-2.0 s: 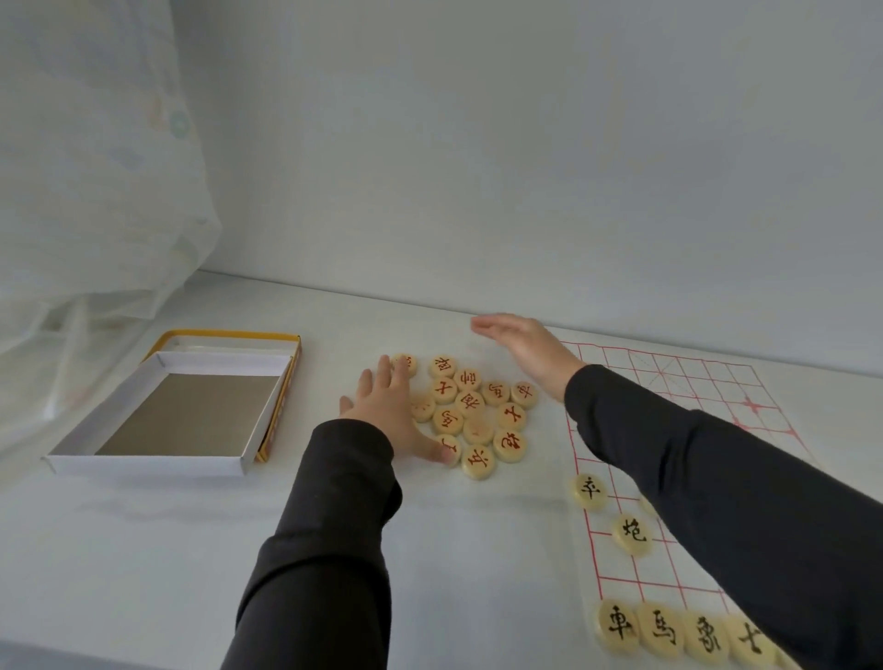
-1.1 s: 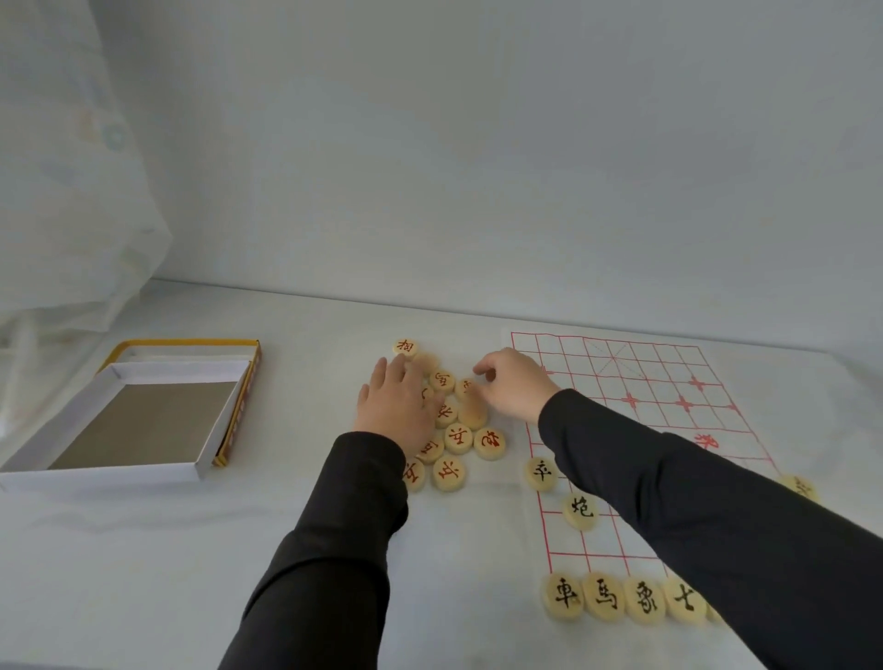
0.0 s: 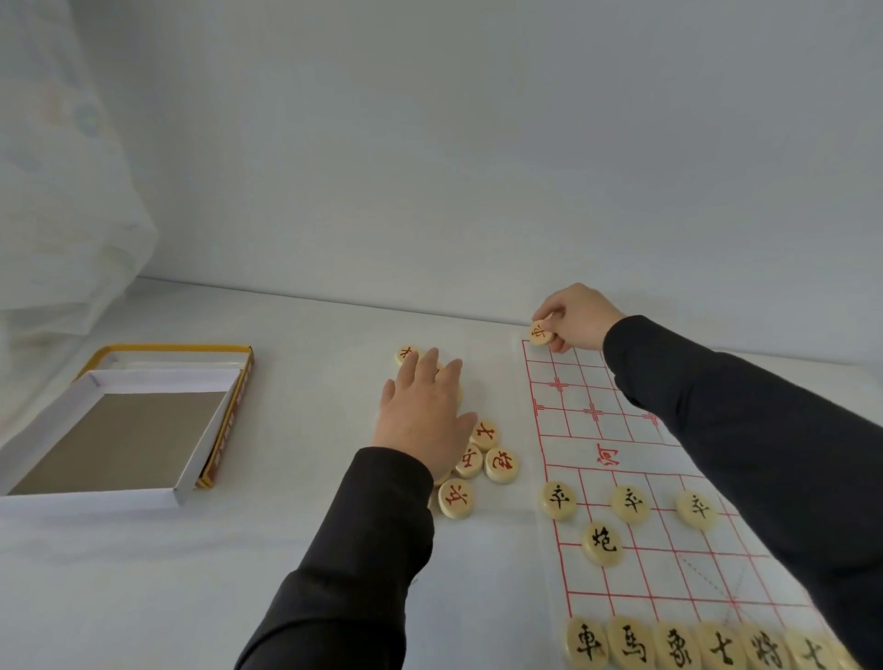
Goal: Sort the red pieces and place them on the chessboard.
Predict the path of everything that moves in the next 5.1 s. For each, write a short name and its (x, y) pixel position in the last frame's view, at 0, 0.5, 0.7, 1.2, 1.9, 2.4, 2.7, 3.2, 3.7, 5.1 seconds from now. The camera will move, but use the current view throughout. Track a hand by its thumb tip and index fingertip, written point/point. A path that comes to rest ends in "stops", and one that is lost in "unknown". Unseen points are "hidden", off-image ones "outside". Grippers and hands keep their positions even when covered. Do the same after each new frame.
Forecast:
round wooden chess piece with red chariot character: (541, 332) (518, 337) (515, 336) (531, 321) (526, 337) stops
round wooden chess piece with red horse character: (448, 396) (448, 396) (448, 396) (448, 396) (448, 396) (448, 396) (448, 396) (446, 393) (569, 335) (550, 337)
left hand: (471, 402)/(456, 346) (472, 401)/(457, 345) (472, 402)/(457, 345) (472, 399)/(457, 343) (461, 403)/(445, 347) (425, 427)/(408, 376) (420, 443)/(403, 391) (436, 421)/(410, 384) (459, 398)/(448, 344) (441, 374)/(439, 330)
right hand: (547, 320)/(536, 323) (535, 321)/(519, 322) (516, 335)/(514, 321) (528, 320)/(527, 308) (520, 340)/(522, 315) (476, 375)/(469, 360) (455, 396)/(440, 376) (446, 395)/(437, 371) (564, 339)/(565, 321) (553, 330)/(527, 322)

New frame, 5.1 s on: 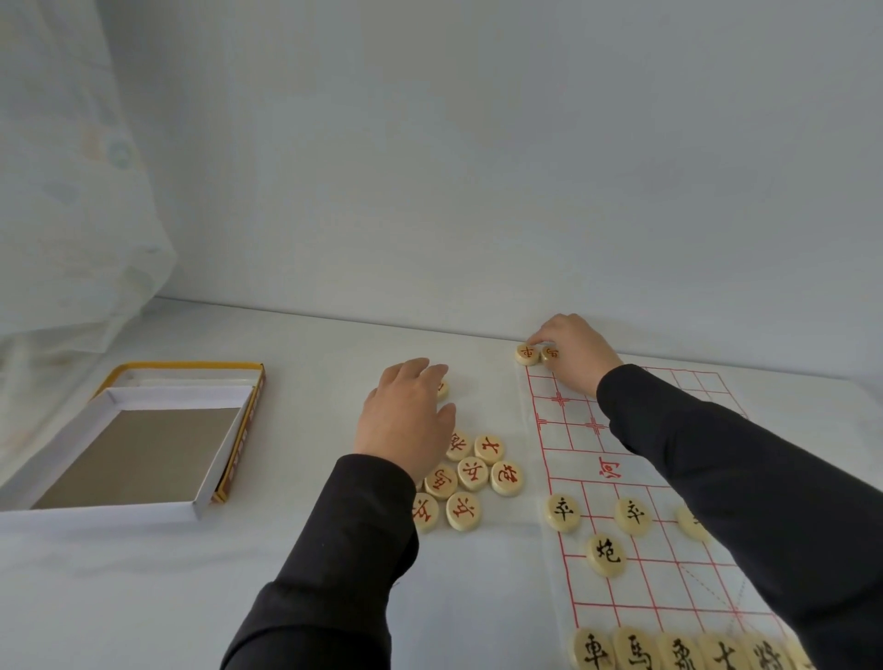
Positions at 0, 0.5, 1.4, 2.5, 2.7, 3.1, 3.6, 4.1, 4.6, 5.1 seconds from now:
round wooden chess piece with red elephant character: (414, 373) (414, 373) (427, 381) (581, 357) stops
round wooden chess piece with red general character: (446, 399) (446, 399) (446, 399) (446, 399) (446, 399) (446, 399) (446, 399) (456, 405) (603, 341) (630, 358)
left hand: (447, 390)/(445, 347) (395, 415)/(374, 378) (416, 442)/(395, 422) (458, 415)/(448, 361) (459, 414)/(448, 361) (453, 417)/(440, 365) (416, 433)/(396, 402) (418, 420)/(398, 380) (497, 414)/(495, 364) (494, 413)/(492, 364)
right hand: (554, 347)/(529, 339) (500, 358)/(483, 341) (426, 385)/(416, 367) (589, 347)/(612, 351) (585, 346)/(607, 349) (587, 344)/(602, 356) (460, 392)/(456, 374) (449, 413)/(448, 390) (594, 339)/(586, 326) (625, 351)/(630, 356)

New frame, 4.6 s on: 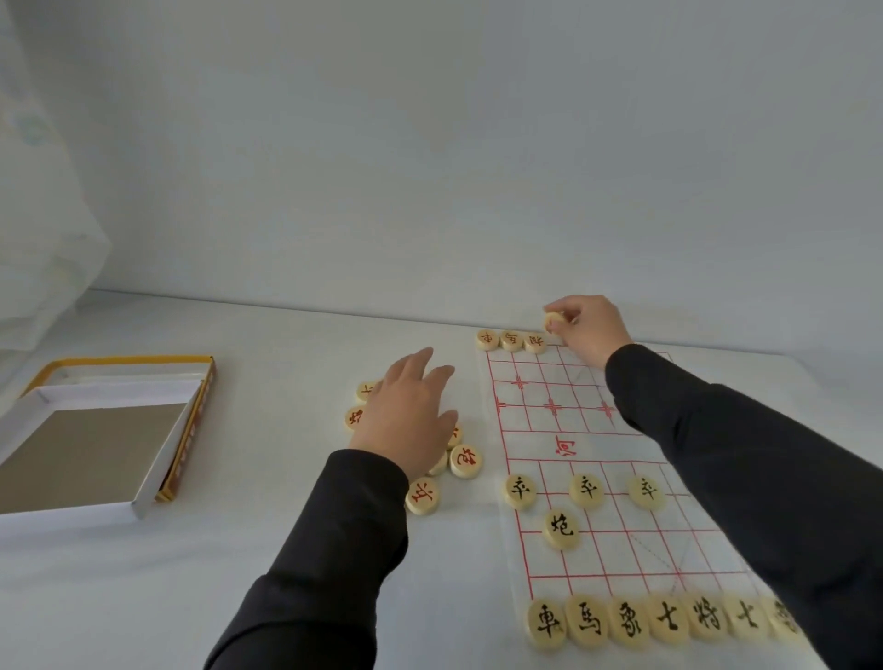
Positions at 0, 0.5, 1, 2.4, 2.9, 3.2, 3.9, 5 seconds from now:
round wooden chess piece with red general character: (556, 322) (583, 341) (586, 343) (578, 347) (578, 347) hidden hidden hidden
round wooden chess piece with red advisor character: hidden hidden hidden (391, 410) (467, 373) (576, 342) (564, 343) (559, 343)
left hand: (456, 398)/(453, 349) (453, 397)/(450, 349) (448, 392)/(446, 344) (356, 438)/(340, 401) (412, 387)/(412, 353) (449, 374)/(461, 348) (456, 370)/(476, 349) (454, 373)/(475, 354)
right hand: (552, 322)/(544, 310) (583, 333)/(587, 338) (591, 328)/(597, 334) (386, 414)/(392, 407) (463, 382)/(468, 367) (580, 347)/(582, 338) (569, 325)/(573, 336) (547, 342)/(558, 329)

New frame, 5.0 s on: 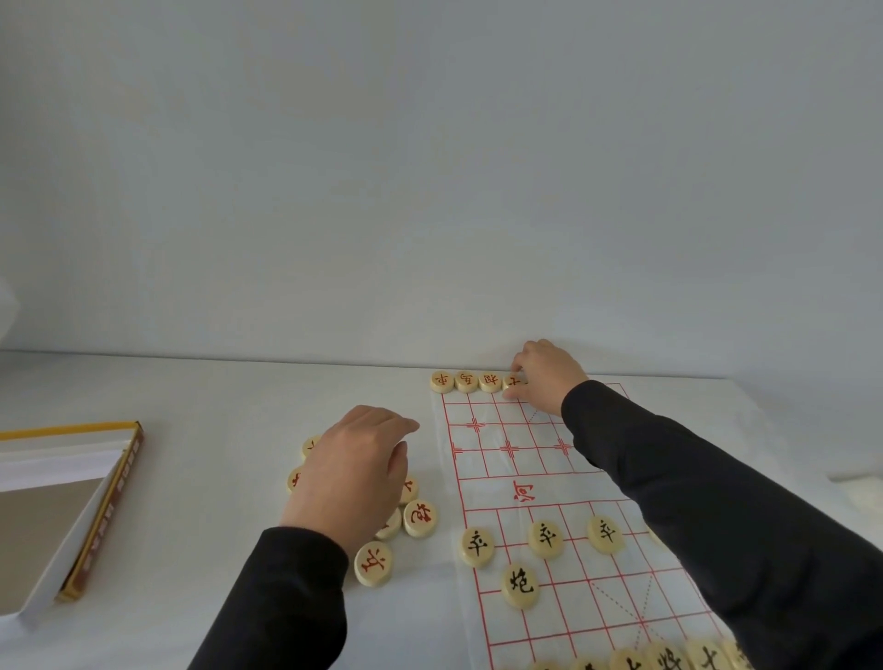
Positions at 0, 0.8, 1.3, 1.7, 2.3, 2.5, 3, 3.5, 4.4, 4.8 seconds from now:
round wooden chess piece with red cannon character: (419, 518) (419, 518) (419, 518) (419, 518) (419, 518) (417, 502) (426, 441) (481, 417) stops
left hand: (400, 428)/(423, 405) (401, 427)/(423, 401) (401, 422)/(420, 396) (375, 434)/(379, 397) (387, 587)/(348, 433) (385, 575)/(352, 429) (397, 552)/(363, 426) (404, 539)/(362, 417) (348, 553)/(320, 431) (308, 601)/(300, 455)
right hand: (501, 382)/(512, 367) (533, 386)/(527, 359) (537, 384)/(525, 360) (514, 382)/(499, 358) (425, 542)/(397, 457) (412, 528)/(394, 456) (425, 443)/(414, 417) (474, 423)/(475, 401) (469, 425)/(470, 390) (360, 505)/(352, 418)

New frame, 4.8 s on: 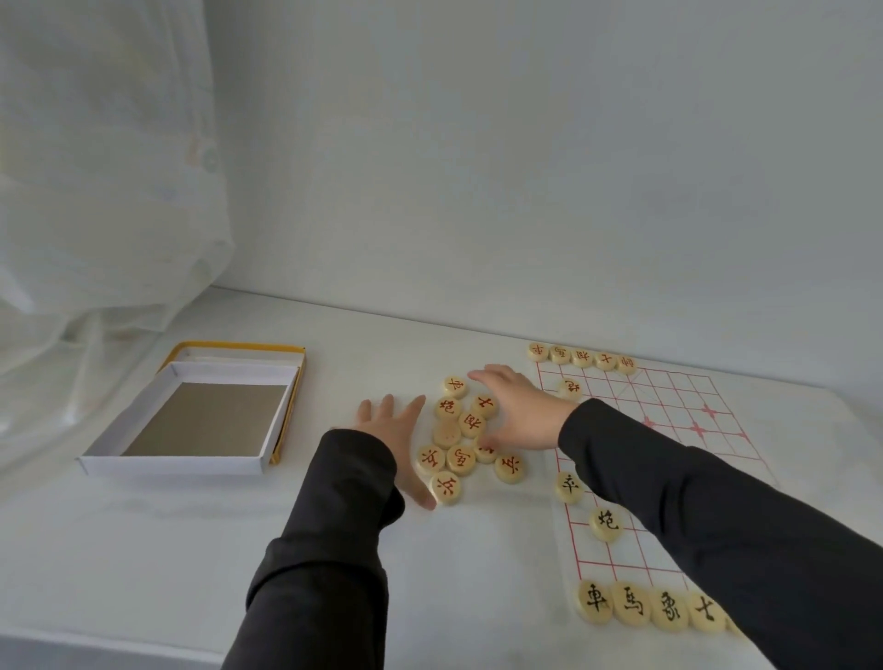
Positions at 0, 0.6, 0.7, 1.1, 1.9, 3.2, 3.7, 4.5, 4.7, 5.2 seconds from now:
round wooden chess piece with red cannon character: (448, 409) (445, 405) (448, 403) (511, 376) (728, 393) hidden (716, 409) stops
left hand: (431, 501)/(422, 392) (430, 494)/(403, 397) (435, 491)/(405, 395) (482, 446)/(450, 375) (634, 458)/(622, 411) (583, 442)/(574, 394) (471, 474)/(453, 383) (460, 478)/(448, 401) (431, 474)/(427, 386) (415, 477)/(408, 392)
right hand: (472, 437)/(466, 369) (443, 407)/(431, 388) (441, 404)/(434, 389) (498, 375)/(491, 364) (719, 393)/(721, 382) (684, 384)/(672, 387) (499, 410)/(511, 383) (473, 462)/(474, 390) (490, 442)/(492, 379) (476, 387)/(450, 370)

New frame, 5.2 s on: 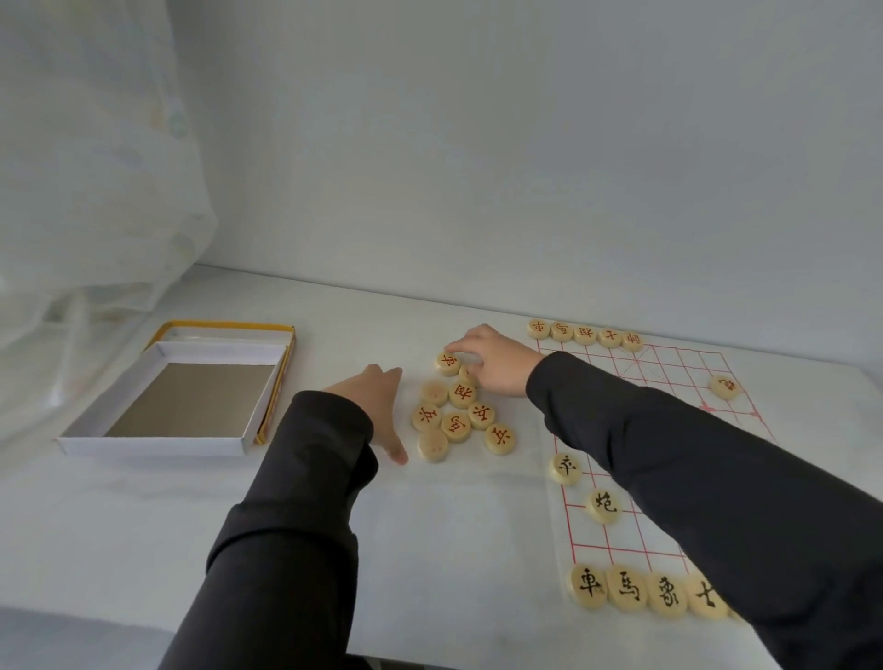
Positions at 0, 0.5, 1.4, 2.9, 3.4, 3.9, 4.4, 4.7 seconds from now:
round wooden chess piece with red advisor character: (470, 374) (471, 388) (480, 369) (669, 337) (660, 342) (659, 341) (667, 341) (673, 342)
left hand: (407, 456)/(401, 369) (438, 477)/(434, 358) (482, 456)/(449, 351) (626, 390)/(610, 325) (624, 390)/(609, 325) (623, 389)/(610, 327) (580, 378)/(561, 326) (529, 402)/(503, 346)
right hand: (472, 364)/(445, 346) (505, 458)/(474, 373) (472, 373)/(469, 359) (671, 333)/(675, 335) (659, 339)/(668, 344) (657, 336)/(669, 343) (645, 325)/(647, 333) (588, 326)/(585, 340)

